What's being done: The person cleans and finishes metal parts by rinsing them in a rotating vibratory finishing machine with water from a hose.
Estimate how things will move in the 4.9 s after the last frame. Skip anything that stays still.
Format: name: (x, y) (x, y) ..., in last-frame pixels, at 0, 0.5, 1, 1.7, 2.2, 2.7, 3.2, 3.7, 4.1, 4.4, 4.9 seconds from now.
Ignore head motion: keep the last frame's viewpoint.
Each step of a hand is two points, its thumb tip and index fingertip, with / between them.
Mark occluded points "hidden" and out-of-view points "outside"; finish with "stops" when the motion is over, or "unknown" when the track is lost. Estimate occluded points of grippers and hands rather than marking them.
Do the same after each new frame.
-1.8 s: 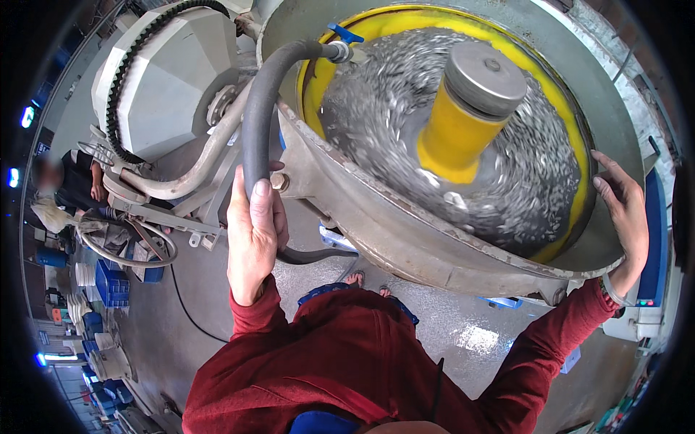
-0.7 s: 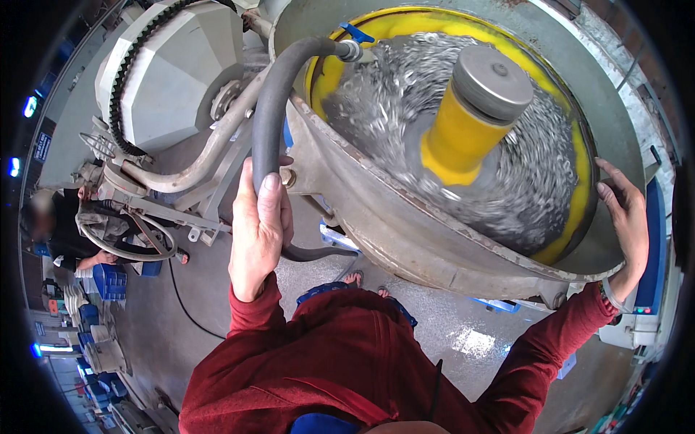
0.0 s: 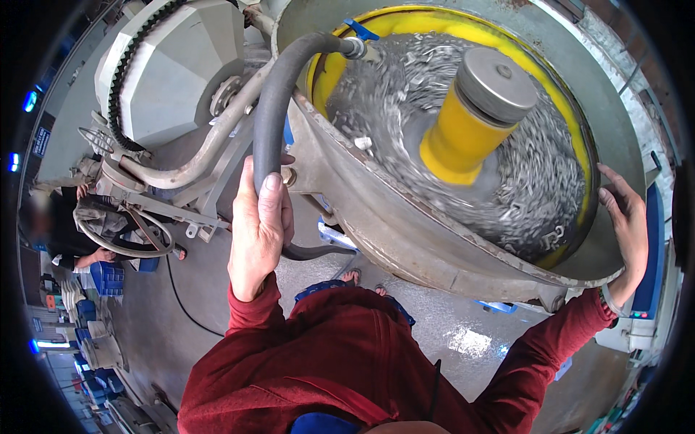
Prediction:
gray rubber hose with blue valve: (273, 106) (272, 102) (272, 104) (271, 107) (270, 108) (267, 95) (269, 73) (268, 75) (263, 85) (281, 103) (277, 85)
left hand: (267, 169)/(287, 158) (273, 170)/(288, 159) (270, 170)/(287, 158) (271, 169)/(287, 156) (270, 170)/(286, 158) (262, 170)/(281, 160) (254, 169)/(273, 160) (257, 170)/(277, 159) (247, 172)/(276, 163) (226, 159)/(264, 170) (232, 133)/(261, 144)

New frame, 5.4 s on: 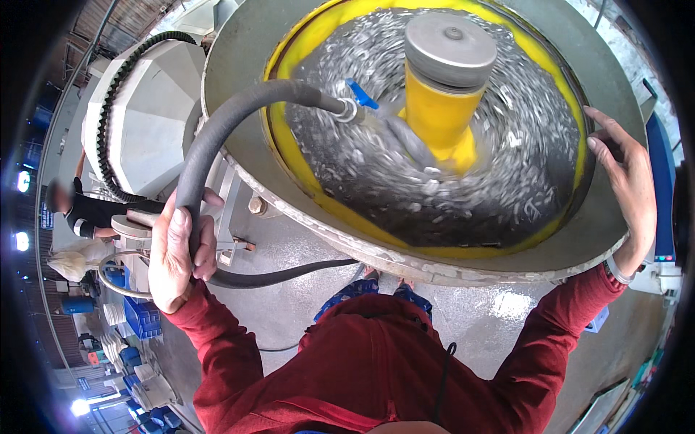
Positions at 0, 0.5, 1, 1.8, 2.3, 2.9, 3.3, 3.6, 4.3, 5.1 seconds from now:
gray rubber hose with blue valve: (208, 141) (191, 131) (238, 132) (173, 143) (149, 165) (157, 175) (156, 150) (163, 146) (119, 182) (100, 222)
left hand: (175, 202)/(211, 196) (156, 197)/(197, 190) (197, 189)/(231, 186) (148, 215)/(191, 204) (135, 247)/(180, 231) (142, 252)/(186, 233) (137, 238)/(185, 223) (142, 247)/(184, 233) (123, 284)/(157, 259) (154, 332)/(151, 297)

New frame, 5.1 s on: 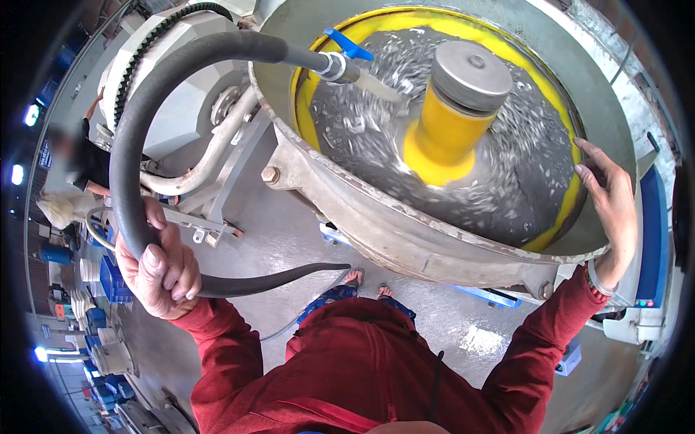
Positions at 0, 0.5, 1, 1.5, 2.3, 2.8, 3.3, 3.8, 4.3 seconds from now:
gray rubber hose with blue valve: (134, 125) (161, 143) (255, 120) (234, 107) (263, 129) (260, 134) (257, 121) (255, 125) (262, 141)
left hand: (149, 248)/(154, 218) (194, 222)/(193, 202) (248, 178)/(277, 175) (234, 185)/(257, 175) (262, 175)/(283, 182) (260, 177)/(280, 186) (253, 178)/(279, 180) (254, 178)/(283, 181) (268, 175)/(288, 185)
right hand: (580, 170)/(581, 140) (579, 166)/(580, 141) (579, 161)/(579, 138) outside (626, 216)/(653, 144) (623, 129)/(621, 105) (598, 151)/(593, 131) (598, 152)/(594, 135) (601, 146)/(594, 127)

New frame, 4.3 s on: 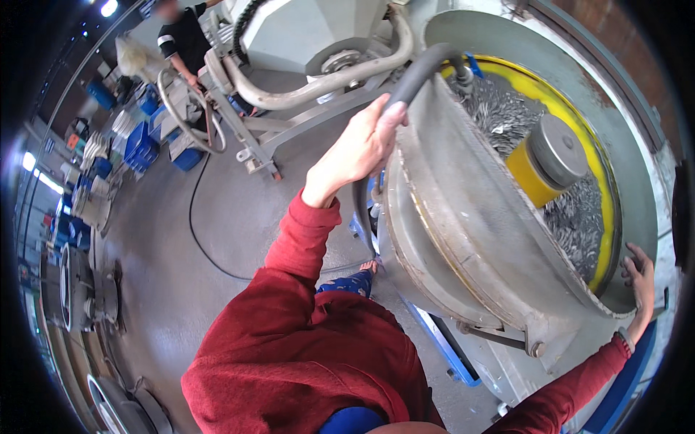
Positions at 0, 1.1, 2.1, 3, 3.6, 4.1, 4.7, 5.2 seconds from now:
left hand: (402, 106)/(402, 128) (394, 101)/(399, 126) (382, 98)/(394, 122) (382, 96)/(394, 122) unknown

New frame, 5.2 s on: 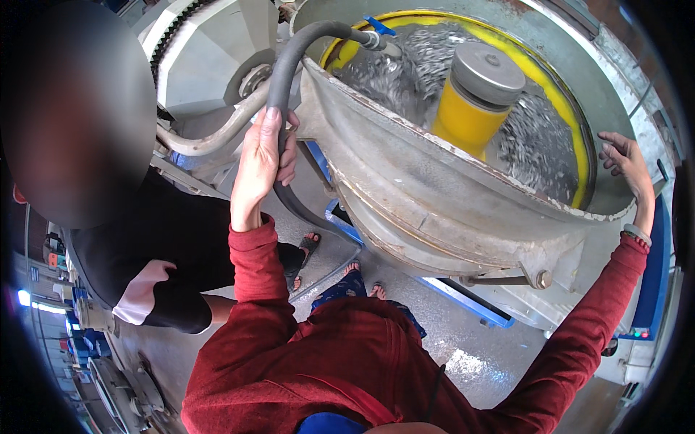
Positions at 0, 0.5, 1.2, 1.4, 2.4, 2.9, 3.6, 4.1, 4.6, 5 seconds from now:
left hand: (270, 107)/(295, 124) (269, 107)/(295, 124) (269, 107)/(295, 123) (271, 106)/(296, 124) (269, 108)/(294, 123) (270, 108)/(294, 124) (260, 116)/(285, 130) (256, 117)/(283, 129) (257, 112)/(284, 126) (260, 110)/(285, 126)

